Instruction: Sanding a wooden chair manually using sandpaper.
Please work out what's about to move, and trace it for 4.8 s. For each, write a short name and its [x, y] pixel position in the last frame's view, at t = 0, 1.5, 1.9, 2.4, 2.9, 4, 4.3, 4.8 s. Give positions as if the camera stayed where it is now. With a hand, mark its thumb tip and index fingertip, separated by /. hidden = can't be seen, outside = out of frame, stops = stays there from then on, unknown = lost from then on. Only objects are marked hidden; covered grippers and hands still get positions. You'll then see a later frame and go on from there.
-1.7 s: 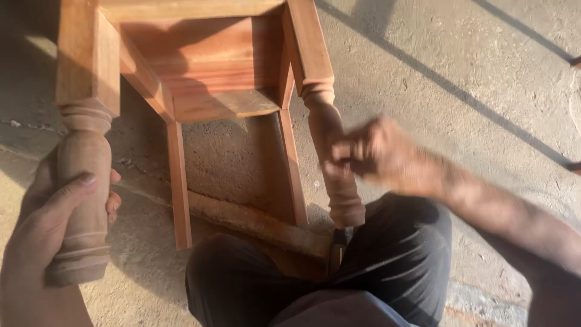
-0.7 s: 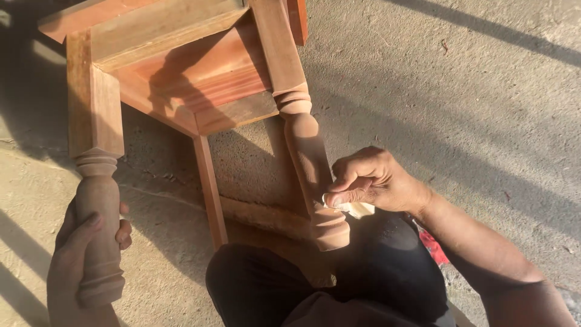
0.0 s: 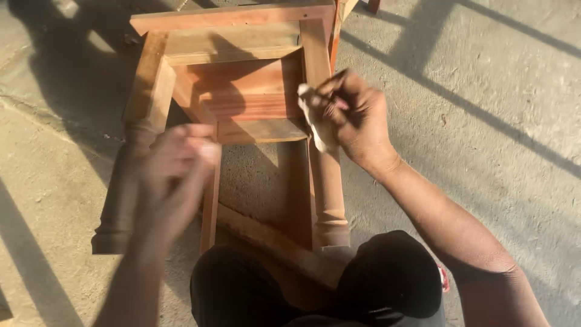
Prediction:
unfinished wooden chair with turned legs: [241, 86] [241, 86] [241, 86] [241, 86] [215, 95] [213, 57] [202, 41] [186, 40]
small piece of sandpaper: [313, 120] [346, 185] [342, 160] [343, 188] [324, 194] [133, 37] [121, 60] [78, 40]
left hand: [207, 146]/[198, 122] [325, 188]/[338, 176] [343, 178]/[352, 158] [341, 207]/[349, 192] [314, 206]/[325, 197] [141, 48]/[147, 62] [128, 77]/[132, 55] [91, 50]/[83, 20]
right hand: [314, 105]/[317, 102] [358, 68]/[361, 74] [381, 71]/[385, 71] [355, 67]/[358, 64] [272, 90]/[283, 54] [290, 82]/[290, 76] [283, 62]/[309, 4] [277, 50]/[296, 5]

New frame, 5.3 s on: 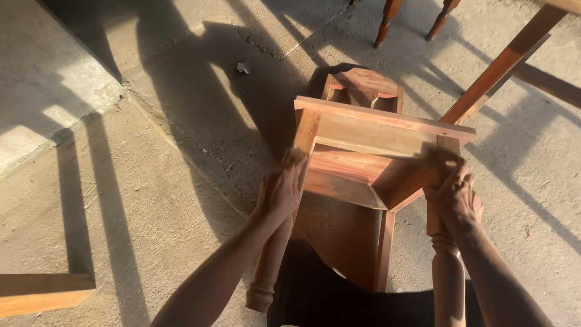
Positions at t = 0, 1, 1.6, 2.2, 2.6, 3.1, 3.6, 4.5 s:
unfinished wooden chair with turned legs: [363, 166] [373, 168] [371, 167] [375, 168] [370, 169] [372, 173] [375, 175] [345, 194]
small piece of sandpaper: [295, 154] [297, 160] [305, 145] [313, 132] hidden hidden hidden hidden
left hand: [298, 159]/[302, 147] [299, 167]/[305, 158] [303, 163]/[302, 151] [312, 148]/[316, 134] [305, 171]/[309, 159] [294, 195]/[301, 189] [275, 158]/[275, 154] [253, 231]/[263, 218]
right hand: [427, 187]/[461, 158] [436, 186]/[471, 152] [433, 187]/[469, 150] [435, 189]/[469, 151] [433, 187]/[465, 150] [432, 187]/[466, 149] [437, 187]/[466, 151] [388, 200]/[388, 182]

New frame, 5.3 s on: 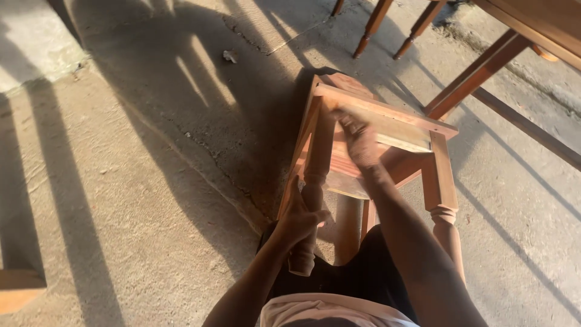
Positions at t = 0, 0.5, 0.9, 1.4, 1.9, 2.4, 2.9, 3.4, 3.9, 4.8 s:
unfinished wooden chair with turned legs: [368, 150] [356, 145] [359, 140] [364, 149] [342, 168] [320, 161] [309, 171] [297, 156] [306, 161] [354, 161]
small piece of sandpaper: [340, 116] [317, 142] [306, 170] [343, 171] [336, 246] [296, 195] [290, 204] [298, 184] [281, 193] [313, 180]
left hand: [330, 213]/[292, 173] [320, 216]/[292, 173] [315, 211]/[297, 172] [315, 198]/[307, 186] [329, 227]/[329, 241] [307, 227]/[287, 202] [299, 234]/[295, 228] [291, 229]/[287, 215] [287, 226]/[283, 207] [296, 224]/[282, 204]
right hand: [342, 125]/[337, 118] [312, 160]/[304, 151] [320, 178]/[308, 174] [359, 167]/[349, 165] [331, 235]/[321, 220] [283, 179]/[288, 176] [283, 187]/[280, 181] [296, 185]/[295, 176] [275, 182]/[280, 177] [306, 156]/[313, 157]

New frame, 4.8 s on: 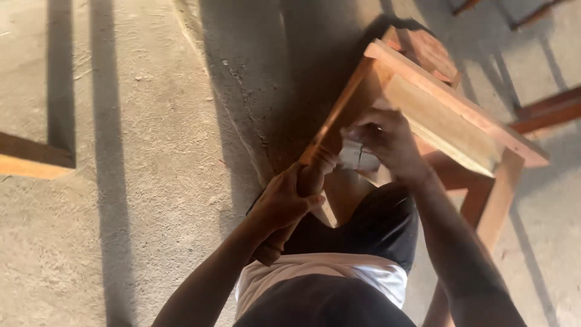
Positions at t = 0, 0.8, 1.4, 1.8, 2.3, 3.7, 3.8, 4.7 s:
unfinished wooden chair with turned legs: [418, 150] [419, 135] [379, 127] [380, 147] [424, 164] [424, 167] [428, 168] [440, 145]
small piece of sandpaper: [356, 156] [325, 158] [361, 166] [334, 179] [318, 194] [344, 226] [371, 217] [377, 167]
left hand: [320, 202]/[311, 174] [330, 203]/[315, 170] [310, 204]/[300, 170] [312, 211]/[302, 185] [311, 222]/[300, 189] [329, 213]/[327, 190] [367, 152]/[367, 130] [416, 128]/[390, 116]
right hand: [357, 126]/[366, 129] [329, 140]/[339, 139] [360, 150]/[361, 150] [324, 150]/[331, 148] [309, 164]/[316, 160] [360, 217]/[353, 211] [373, 223]/[365, 214] [368, 170]/[382, 167]

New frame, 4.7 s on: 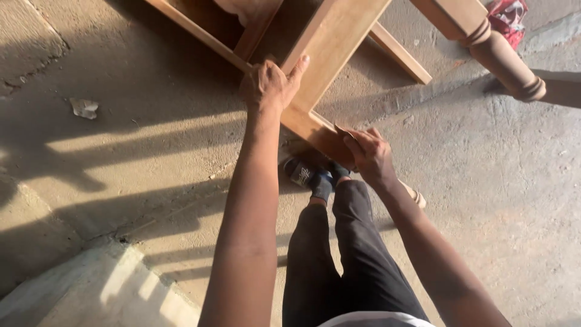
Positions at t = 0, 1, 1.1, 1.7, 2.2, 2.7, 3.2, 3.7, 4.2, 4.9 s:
unfinished wooden chair with turned legs: [331, 36] [331, 42] [330, 44] [339, 51] [336, 51] [339, 49] [333, 55] [343, 52] [346, 46] [343, 46]
small piece of sandpaper: [345, 133] [326, 131] [306, 119] [338, 162] [317, 132] [320, 129] [336, 170] [395, 167] [347, 140] [356, 175]
left hand: [302, 60]/[278, 77] [315, 57]/[287, 73] [317, 57]/[290, 69] [326, 62]/[295, 70] [308, 76]/[284, 67] [313, 71]/[281, 73] [317, 69]/[286, 72] [321, 67]/[289, 68] [319, 70]/[293, 72] [311, 69]/[282, 71]
right hand: [347, 144]/[346, 128] [340, 146]/[337, 126] [323, 136]/[321, 115] [345, 170]/[339, 150] [330, 155]/[332, 134] [332, 159]/[329, 135] [337, 177]/[333, 155] [385, 180]/[379, 165] [355, 160]/[347, 140] [365, 180]/[364, 164]

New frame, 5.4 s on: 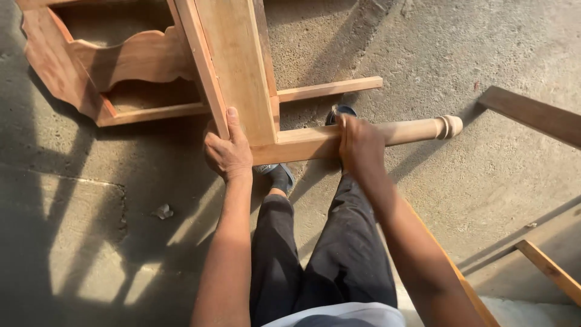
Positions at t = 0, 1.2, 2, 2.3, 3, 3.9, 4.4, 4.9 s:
unfinished wooden chair with turned legs: [231, 59] [229, 64] [223, 57] [226, 56] [229, 93] [231, 103] [222, 86] [225, 94]
small piece of sandpaper: [338, 116] [345, 123] [386, 162] [338, 147] [346, 168] [342, 177] [400, 177] [371, 157]
left hand: [234, 113]/[223, 128] [227, 114]/[213, 131] [226, 104]/[211, 122] [224, 107]/[209, 121] [189, 60]/[167, 35] [199, 79]/[194, 58] [186, 55]/[181, 43] [190, 72]/[180, 55]
right hand: [345, 123]/[343, 117] [352, 147]/[355, 128] [373, 171]/[374, 155] [342, 149]/[344, 135] [348, 169]/[347, 161] [350, 171]/[349, 164] [386, 176]/[390, 170] [366, 163]/[369, 165]

